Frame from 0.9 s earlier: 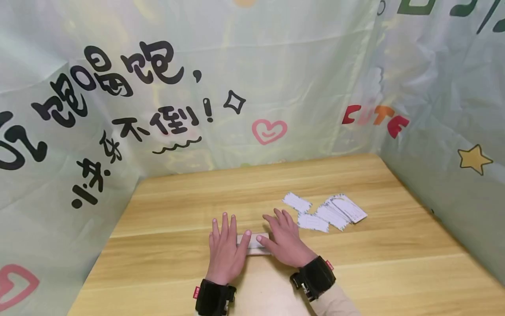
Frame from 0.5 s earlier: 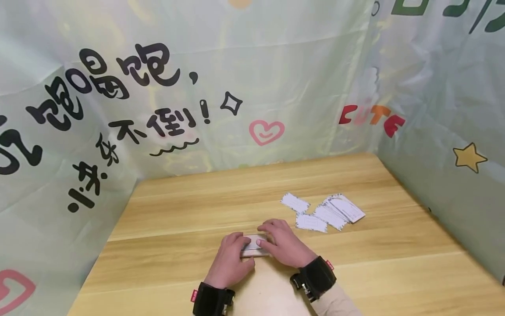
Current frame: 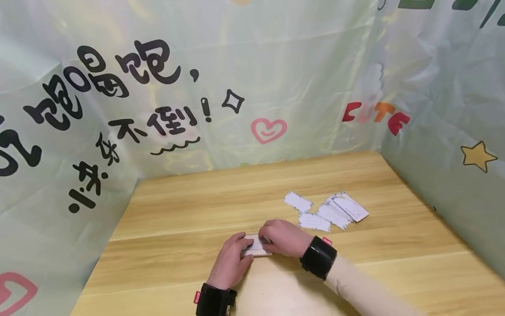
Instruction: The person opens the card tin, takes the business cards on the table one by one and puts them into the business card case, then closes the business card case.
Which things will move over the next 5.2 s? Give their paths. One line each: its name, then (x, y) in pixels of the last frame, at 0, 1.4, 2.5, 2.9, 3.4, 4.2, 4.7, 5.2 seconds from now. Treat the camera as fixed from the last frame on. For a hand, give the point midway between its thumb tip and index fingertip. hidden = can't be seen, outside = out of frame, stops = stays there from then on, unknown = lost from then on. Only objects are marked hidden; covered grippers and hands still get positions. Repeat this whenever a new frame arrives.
floral-bordered business card: (315, 222) (315, 222) (303, 221) (312, 226) (315, 228) (313, 224) (299, 220) (267, 218)
left hand: (257, 250) (253, 243) (255, 249) (253, 252) (254, 245) (251, 245) (252, 245) (250, 241)
right hand: (267, 245) (267, 237) (298, 223) (312, 230) (315, 227) (313, 220) (300, 212) (275, 217)

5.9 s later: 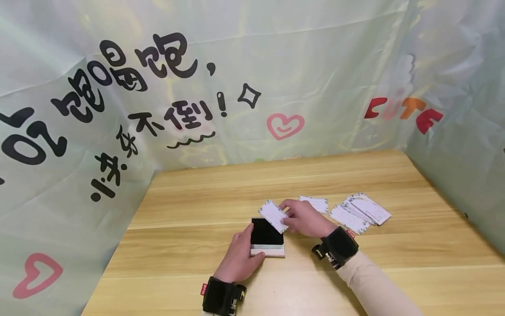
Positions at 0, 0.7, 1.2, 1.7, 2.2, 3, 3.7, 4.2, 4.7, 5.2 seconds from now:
floral-bordered business card: (274, 216) (269, 229) (268, 232) (268, 237) stops
floral-bordered business card: (314, 205) (314, 205) (314, 205) (314, 205) (314, 205) (314, 205) (315, 203) (304, 210) (306, 214) (306, 216)
right hand: (284, 218) (276, 226) (274, 229) (275, 236) (276, 240) (275, 241) (302, 205) (306, 211) stops

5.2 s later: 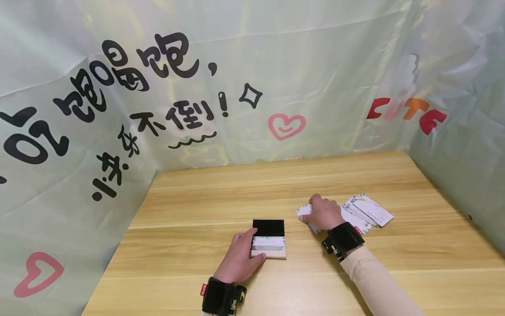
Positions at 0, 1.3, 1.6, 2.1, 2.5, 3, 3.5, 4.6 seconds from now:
floral-bordered business card: (308, 217) (308, 217) (308, 216) (308, 209) (308, 208) (307, 209) (307, 210) (297, 208)
right hand: (311, 212) (309, 216) (309, 214) (312, 207) (312, 207) (312, 207) (313, 207) (301, 203)

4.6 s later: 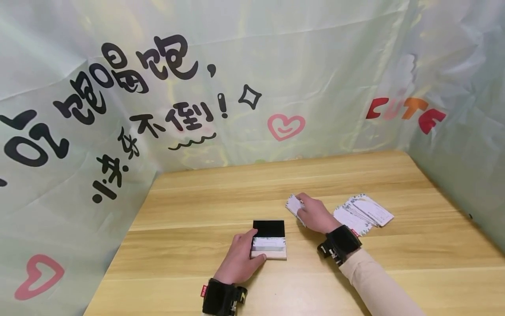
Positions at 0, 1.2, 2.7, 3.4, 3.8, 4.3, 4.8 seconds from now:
floral-bordered business card: (297, 208) (274, 234) (271, 235) (271, 235) (269, 236) (269, 240) (269, 241)
right hand: (301, 204) (276, 230) (276, 236) (279, 237) (279, 235) (280, 239) (280, 240)

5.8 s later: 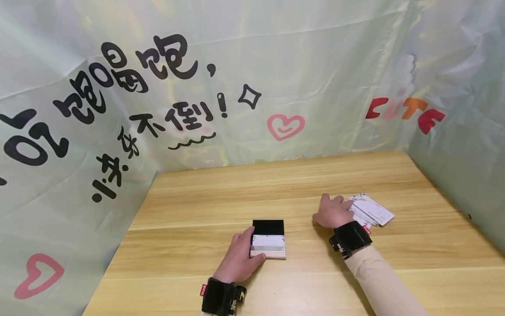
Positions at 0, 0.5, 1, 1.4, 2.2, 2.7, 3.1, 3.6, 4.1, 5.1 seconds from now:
white business card: hidden hidden hidden hidden (319, 204) (313, 207) (302, 205) (273, 216) (266, 220) (267, 226)
floral-bordered business card: (375, 210) (368, 208) (359, 204) (357, 203) (354, 203) (349, 200) (346, 196) stops
pile of business cards: (361, 214) (361, 214) (359, 212) (358, 212) (357, 211) (356, 208) (342, 205) stops
right hand: (325, 210) (328, 201) (333, 205) (331, 205) (328, 210) (326, 207) (311, 199) (281, 214) (274, 219) (274, 222)

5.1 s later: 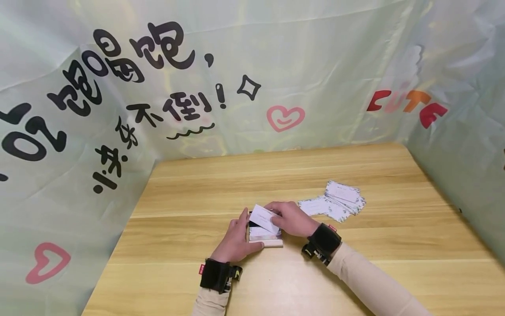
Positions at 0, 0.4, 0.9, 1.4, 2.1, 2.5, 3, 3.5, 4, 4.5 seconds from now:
white business card: (265, 219) (266, 225) (266, 229) stops
floral-bordered business card: (342, 191) (342, 191) (342, 191) (342, 191) (342, 191) (332, 194) (324, 193) (316, 185) (291, 201) (283, 200)
pile of business cards: (337, 205) (337, 205) (337, 205) (337, 205) (337, 205) (331, 208) (327, 210) (335, 204) stops
right hand: (272, 215) (270, 222) (272, 227) (273, 231) (320, 197) (339, 203) (330, 201) (325, 185) (301, 198) (292, 201)

